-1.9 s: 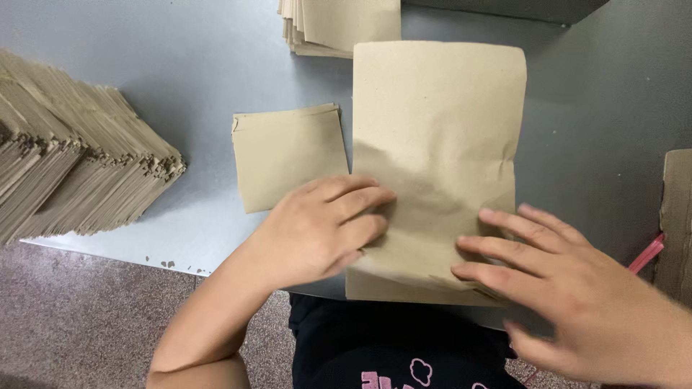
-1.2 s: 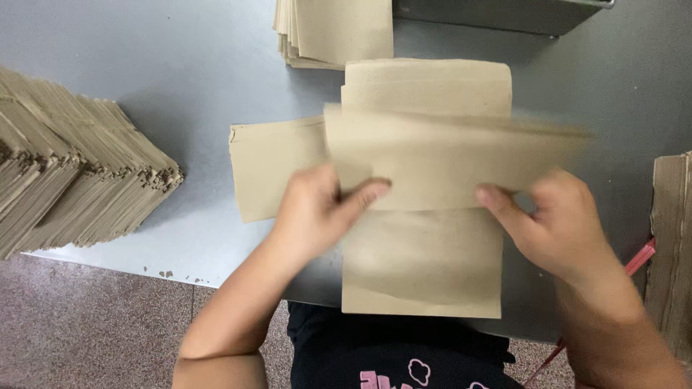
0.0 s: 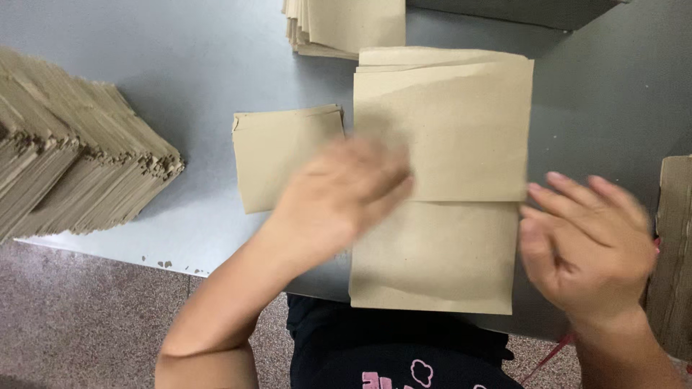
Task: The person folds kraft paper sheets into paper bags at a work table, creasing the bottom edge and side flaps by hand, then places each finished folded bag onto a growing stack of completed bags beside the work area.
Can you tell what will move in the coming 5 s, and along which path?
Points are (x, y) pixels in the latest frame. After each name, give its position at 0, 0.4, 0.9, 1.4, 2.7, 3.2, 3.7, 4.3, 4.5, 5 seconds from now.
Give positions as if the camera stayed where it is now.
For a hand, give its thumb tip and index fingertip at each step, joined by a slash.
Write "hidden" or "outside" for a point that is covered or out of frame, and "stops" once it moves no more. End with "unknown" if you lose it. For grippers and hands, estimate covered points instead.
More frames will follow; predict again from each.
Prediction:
kraft paper sheet: (441, 135) (320, 133) (279, 161) (279, 161) (279, 161) (279, 161) (279, 161) (279, 161) (279, 161) hidden
kraft paper sheet: (435, 254) (435, 254) (441, 172) (441, 169) (436, 121) (439, 113) (438, 115) (442, 120) (406, 122) (273, 153)
left hand: (379, 195)/(414, 169) (276, 203)/(287, 178) (384, 315)/(377, 291) (385, 304)/(382, 286) (395, 123)/(364, 50) (399, 95)/(403, 59) (410, 134)/(392, 54) (403, 190)/(435, 155) (364, 192)/(391, 157) (329, 251)/(331, 218)
right hand: (514, 219)/(515, 207) (437, 318)/(439, 285) (448, 315)/(441, 281) (450, 312)/(441, 286) (501, 132)/(550, 95) (497, 111)/(518, 97) (449, 223)/(447, 179) (437, 328)/(436, 296) (432, 321)/(425, 281) (435, 302)/(423, 276)

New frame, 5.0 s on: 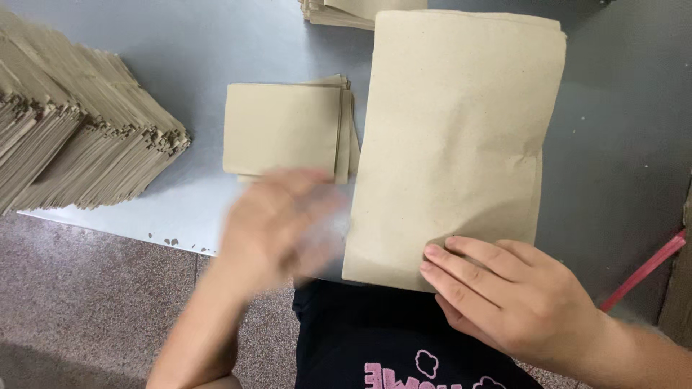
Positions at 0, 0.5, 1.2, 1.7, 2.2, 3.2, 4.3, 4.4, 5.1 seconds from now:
kraft paper sheet: (454, 149) (463, 144) (458, 143) (458, 142) (457, 144) (456, 145) (446, 160) (447, 154) (446, 134)
left hand: (335, 235)/(339, 201) (395, 285)/(421, 246) (393, 272)/(397, 254) (399, 267)/(379, 259) (380, 291)/(401, 259) (383, 276)/(378, 261) (394, 209)/(416, 190) (402, 200)/(411, 179) (390, 169)/(392, 132)
right hand: (443, 289)/(431, 263) (474, 289)/(459, 257) (468, 301)/(458, 260) (464, 279)/(453, 257) (463, 296)/(458, 264) (466, 291)/(455, 257) (514, 211)/(500, 204) (509, 191)/(507, 178) (509, 157)/(521, 123)

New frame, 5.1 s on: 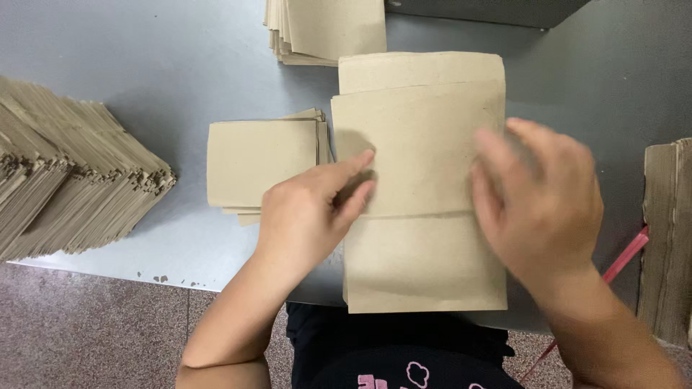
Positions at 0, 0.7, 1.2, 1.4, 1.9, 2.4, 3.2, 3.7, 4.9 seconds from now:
kraft paper sheet: (419, 153) (414, 144) (332, 128) (273, 154) (272, 156) (272, 156) (272, 156) (272, 156) hidden
kraft paper sheet: (424, 263) (424, 263) (424, 263) (424, 263) (428, 180) (421, 188) (418, 165) (417, 161) (266, 166)
kraft paper sheet: hidden hidden hidden hidden hidden (430, 290) (430, 290) (430, 290) (426, 172)
left hand: (372, 189)/(371, 154) (379, 224)/(424, 175) (287, 196)/(316, 174) (246, 203)/(273, 186) (367, 250)/(392, 232) (377, 241)/(399, 217) (375, 216)/(372, 186) (380, 242)/(400, 200) (391, 324)/(394, 298)
right hand: (481, 170)/(488, 138) (436, 313)/(431, 264) (448, 315)/(431, 264) (447, 319)/(428, 267) (501, 371)/(483, 272) (491, 242)/(475, 237) (410, 254)/(413, 236) (488, 269)/(504, 226) (459, 325)/(439, 287)

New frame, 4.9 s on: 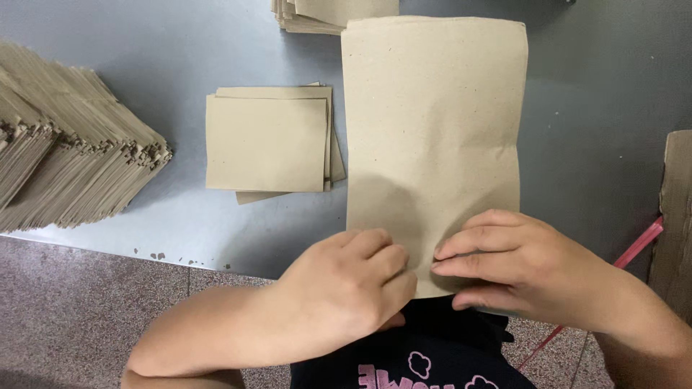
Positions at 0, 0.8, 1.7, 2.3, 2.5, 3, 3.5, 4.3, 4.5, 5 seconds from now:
kraft paper sheet: (432, 155) (433, 152) (431, 150) (434, 188) (448, 164) (431, 149) (432, 139) (266, 130) (259, 137) (259, 137)
kraft paper sheet: hidden hidden hidden (430, 259) (430, 259) (430, 259) (430, 259) (430, 259) (430, 259) (432, 152)
left hand: (390, 309)/(394, 283) (401, 309)/(404, 260) (381, 296)/(388, 272) (354, 240)/(384, 225) (376, 200)/(373, 151) (367, 179)/(378, 154) (398, 208)/(376, 149) (255, 179)/(263, 166) (291, 197)/(292, 181) (376, 300)/(386, 283)
right hand: (458, 312)/(441, 273) (456, 307)/(460, 254) (451, 299)/(443, 262) (501, 271)/(469, 247) (503, 202)/(512, 201) (496, 174)/(529, 132) (406, 265)/(413, 194) (452, 297)/(440, 263) (451, 302)/(437, 262) (450, 302)/(432, 260)

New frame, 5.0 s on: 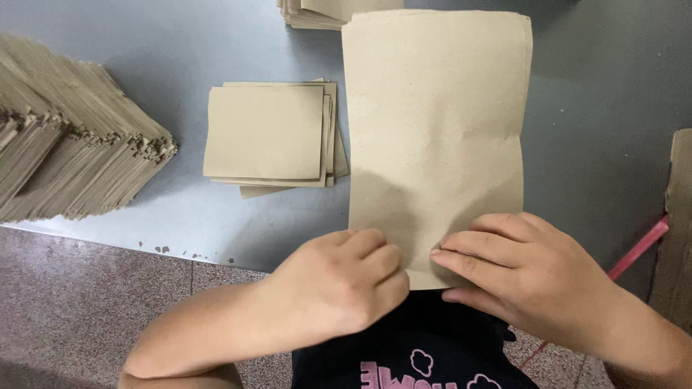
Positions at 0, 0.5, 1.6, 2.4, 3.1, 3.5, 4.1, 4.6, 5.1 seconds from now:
kraft paper sheet: (436, 149) (433, 147) (436, 145) (435, 145) (433, 151) (442, 204) (427, 165) (431, 152) (437, 150)
left hand: (378, 296)/(388, 280) (388, 292)/(371, 269) (385, 305)/(381, 272) (392, 296)/(378, 275) (364, 244)/(408, 199) (379, 240)/(412, 211) (377, 191)/(332, 216) (381, 172)/(328, 197) (401, 190)/(396, 117)
right hand: (452, 301)/(435, 258) (453, 301)/(441, 260) (463, 303)/(446, 267) (454, 292)/(442, 260) (481, 289)/(454, 225) (490, 245)/(476, 223) (477, 189)/(510, 211) (475, 184)/(508, 161) (489, 271)/(494, 213)

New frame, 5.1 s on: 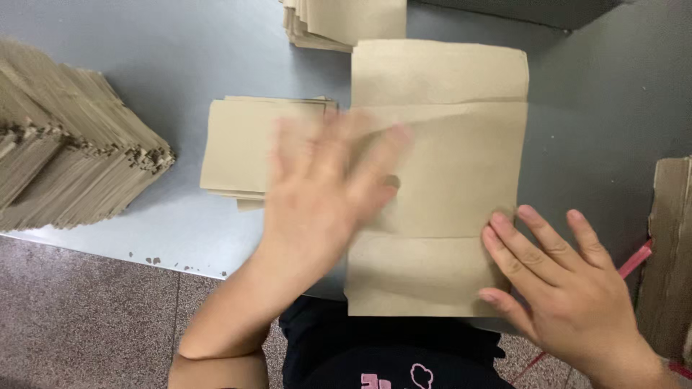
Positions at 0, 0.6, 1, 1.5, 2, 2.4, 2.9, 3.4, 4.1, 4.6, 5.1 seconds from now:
kraft paper sheet: (435, 171) (277, 131) (273, 141) (273, 141) (273, 141) (273, 141) (273, 141) (273, 141) (273, 141) (273, 141) hidden
kraft paper sheet: (422, 273) (422, 273) (433, 166) (431, 173) (434, 172) (434, 185) (441, 225) (438, 166) (437, 161) (309, 120) (268, 144)
left hand: (397, 206)/(395, 136) (269, 177)/(273, 171) (378, 333)/(379, 286) (374, 305)/(391, 278) (383, 292)/(388, 270) (360, 253)/(401, 220) (374, 245)/(408, 231) (378, 196)/(349, 124) (389, 222)/(394, 141) (269, 190)/(286, 167) (385, 319)/(392, 293)
right hand: (480, 288)/(486, 230) (440, 309)/(434, 275) (451, 296)/(442, 275) (453, 315)/(444, 282) (455, 309)/(424, 279) (461, 293)/(435, 269) (488, 270)/(469, 235) (485, 205)/(500, 210) (486, 255)/(497, 232) (428, 313)/(423, 276) (447, 322)/(430, 273)

